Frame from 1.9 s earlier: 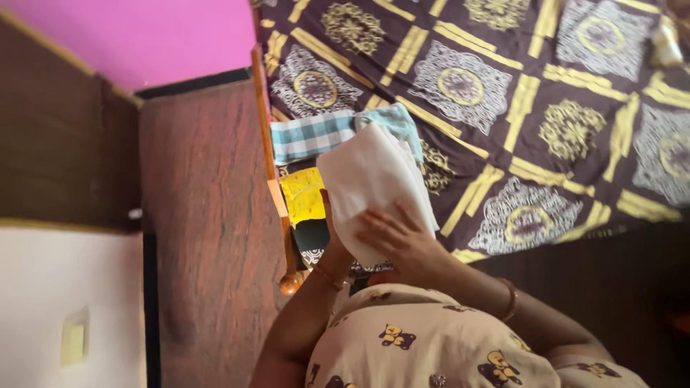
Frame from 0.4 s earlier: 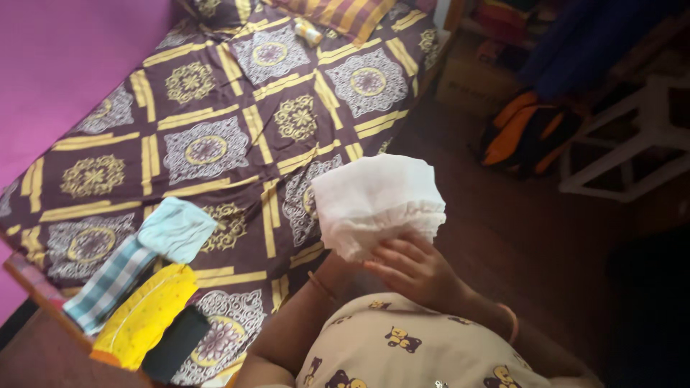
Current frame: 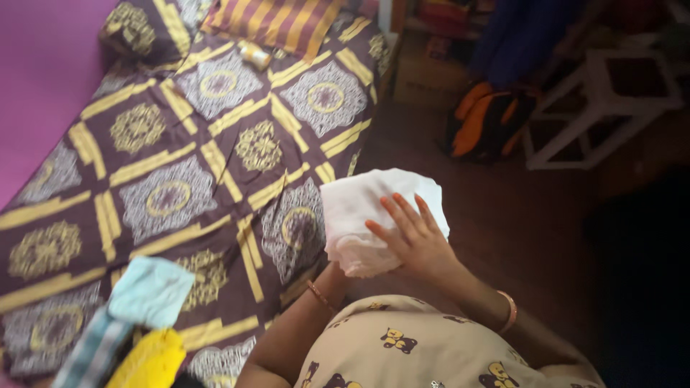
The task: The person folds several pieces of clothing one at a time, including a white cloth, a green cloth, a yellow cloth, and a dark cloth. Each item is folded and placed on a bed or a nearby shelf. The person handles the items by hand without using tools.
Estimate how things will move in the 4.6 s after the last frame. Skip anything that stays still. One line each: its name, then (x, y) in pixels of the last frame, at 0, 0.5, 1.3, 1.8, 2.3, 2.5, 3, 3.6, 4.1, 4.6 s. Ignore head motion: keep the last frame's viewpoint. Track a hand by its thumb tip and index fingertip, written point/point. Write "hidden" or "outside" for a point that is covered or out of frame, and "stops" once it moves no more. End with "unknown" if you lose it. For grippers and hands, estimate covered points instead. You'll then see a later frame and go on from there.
folded white cloth: (383, 219) (354, 171) (416, 121) (438, 87) (460, 11) outside outside hidden hidden hidden
left hand: (347, 213)/(385, 211) (320, 149)/(363, 150) (398, 107)/(404, 103) (426, 75)/(429, 71) (418, 2)/(422, 4) outside outside outside outside (374, 5)/(375, 10)
right hand: (383, 268)/(370, 221) (380, 207)/(371, 184) (428, 120)/(421, 123) (456, 82)/(440, 85) (474, 2)/(464, 8) outside outside outside outside outside

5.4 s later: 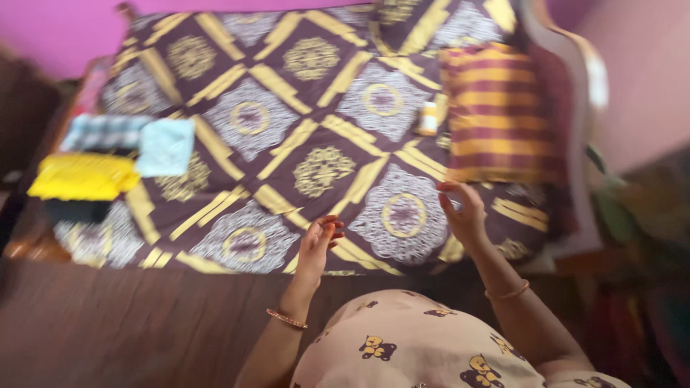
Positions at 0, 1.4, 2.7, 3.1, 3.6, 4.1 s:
left hand: (330, 226)/(337, 221) (166, 296)/(162, 290) outside outside outside outside
right hand: (443, 195)/(444, 189) (224, 225)/(225, 231) (85, 299)/(86, 297) (70, 289)/(74, 288) (51, 300)/(56, 296) (15, 315)/(6, 297)

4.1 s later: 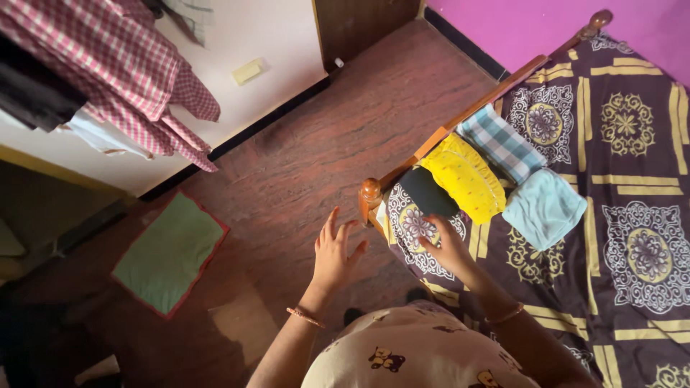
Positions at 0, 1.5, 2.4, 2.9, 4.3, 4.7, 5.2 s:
folded black cloth: (428, 194) (406, 201) (417, 235) (467, 359) outside outside outside
left hand: (365, 244)/(355, 221) (371, 204)/(366, 185) (410, 233)/(423, 234) (454, 367)/(492, 333) outside outside outside
right hand: (419, 238)/(427, 218) (407, 210)/(407, 198) (415, 270)/(434, 254) (434, 358)/(504, 378) outside outside outside

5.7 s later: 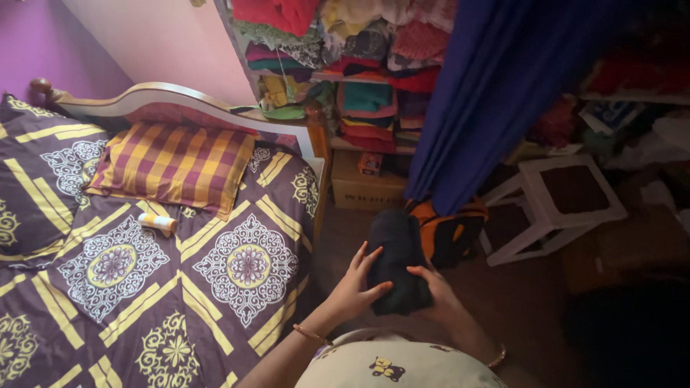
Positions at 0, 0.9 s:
folded black cloth: (397, 262) (377, 121)
left hand: (390, 288)/(381, 248) (308, 149)/(305, 131)
right hand: (413, 269)/(406, 257) (386, 129)/(384, 128)

